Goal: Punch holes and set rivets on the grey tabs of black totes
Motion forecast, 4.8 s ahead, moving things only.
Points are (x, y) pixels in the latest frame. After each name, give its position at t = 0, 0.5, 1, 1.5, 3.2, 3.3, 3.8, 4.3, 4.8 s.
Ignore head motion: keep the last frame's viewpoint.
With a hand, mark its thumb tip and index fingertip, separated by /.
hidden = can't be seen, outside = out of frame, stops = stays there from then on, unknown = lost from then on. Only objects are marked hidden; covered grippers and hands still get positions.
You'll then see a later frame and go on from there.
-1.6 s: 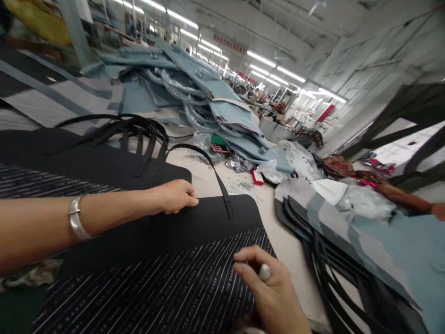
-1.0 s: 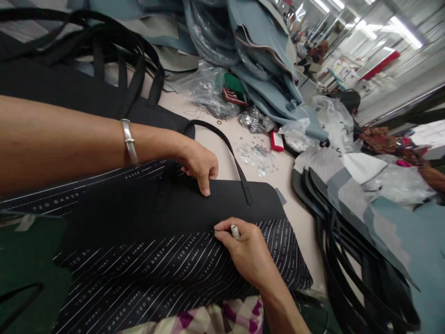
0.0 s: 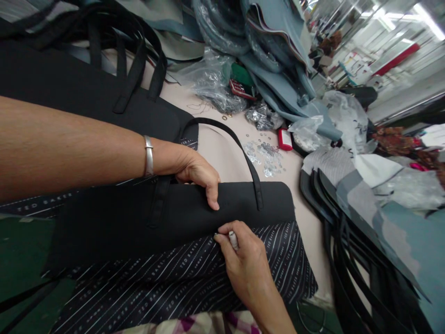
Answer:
black tote panel with striped lining: (174, 243) (173, 243) (173, 244) (171, 247) (166, 250) (169, 249) (173, 245) stops
white-handled setting tool: (233, 239) (231, 241) (234, 241) (239, 245) (231, 241) (229, 242) (237, 242) (243, 246) (239, 242)
right hand: (222, 235)/(219, 238) (225, 236)/(219, 242) (223, 236)/(219, 239) (227, 240)/(223, 246) (220, 238)/(219, 243) (220, 238)/(217, 243) (220, 238)/(220, 241) (225, 243)/(226, 250) (228, 242)/(224, 248)

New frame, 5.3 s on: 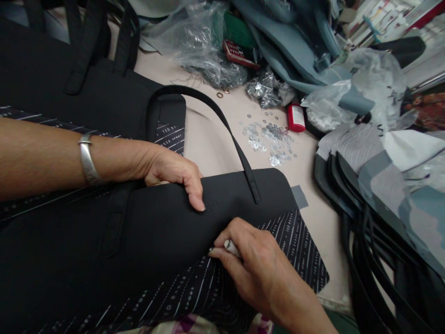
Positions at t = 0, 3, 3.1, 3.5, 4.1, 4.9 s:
black tote panel with striped lining: (153, 262) hidden (212, 227) (181, 247) (178, 247) (177, 245)
white-handled setting tool: (232, 248) (305, 150) (318, 166) (240, 191) (231, 190) (244, 200)
small silver washer: hidden hidden (296, 147) (217, 201) stops
right hand: (215, 248)/(218, 253) (294, 151)/(295, 149) (294, 156)/(291, 150) (225, 204)/(216, 197) (222, 202)/(213, 200) (299, 162)/(285, 171)

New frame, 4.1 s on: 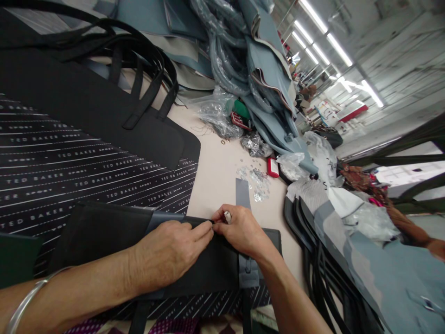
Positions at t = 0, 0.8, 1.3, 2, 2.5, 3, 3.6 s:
black tote panel with striped lining: (177, 266) (174, 265) (173, 268) (172, 273) (182, 264) (184, 261) (186, 258)
white-handled setting tool: (227, 217) (238, 226) (237, 225) (243, 224) (216, 211) (216, 219) (264, 277)
right hand: (219, 227)/(212, 224) (276, 202)/(267, 207) (276, 202)/(265, 210) (234, 211)/(223, 219) (196, 188)/(187, 206) (199, 197)/(191, 212) (249, 253)/(247, 263)

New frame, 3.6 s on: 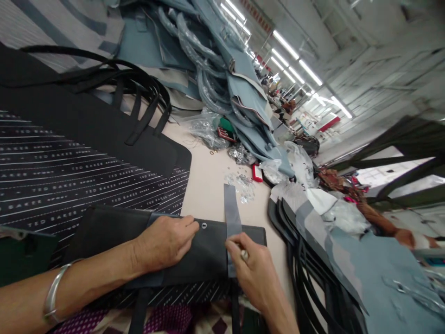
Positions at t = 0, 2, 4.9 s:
black tote panel with striped lining: (181, 258) (340, 249) (340, 249)
black tote panel with striped lining: (83, 153) (83, 153) (122, 214)
white-handled setting tool: (244, 255) (346, 307) hidden
left hand: (187, 233)/(190, 238) (187, 255)/(202, 196) (175, 169)/(172, 164)
right hand: (232, 237)/(231, 248) (315, 281)/(311, 275) unknown

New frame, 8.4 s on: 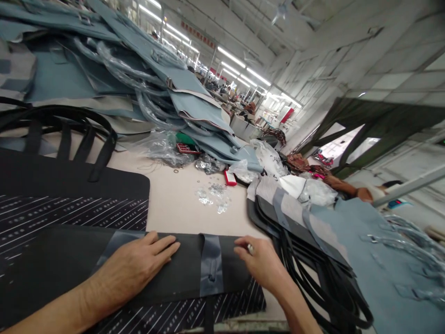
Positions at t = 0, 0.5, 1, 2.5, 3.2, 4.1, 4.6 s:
black tote panel with striped lining: (153, 278) (159, 274) (165, 270) (136, 285) (139, 288) (136, 285) (146, 282)
white-handled setting tool: (250, 249) (235, 208) (239, 210) (188, 230) (204, 238) (191, 233) hidden
small silver washer: hidden hidden (224, 210) (176, 238) (176, 239) (175, 242) (172, 240)
right hand: (238, 248)/(233, 247) (228, 211)/(225, 209) (227, 211)/(227, 211) (181, 238)/(174, 243) (183, 218)/(183, 222) (215, 201)/(213, 205) unknown

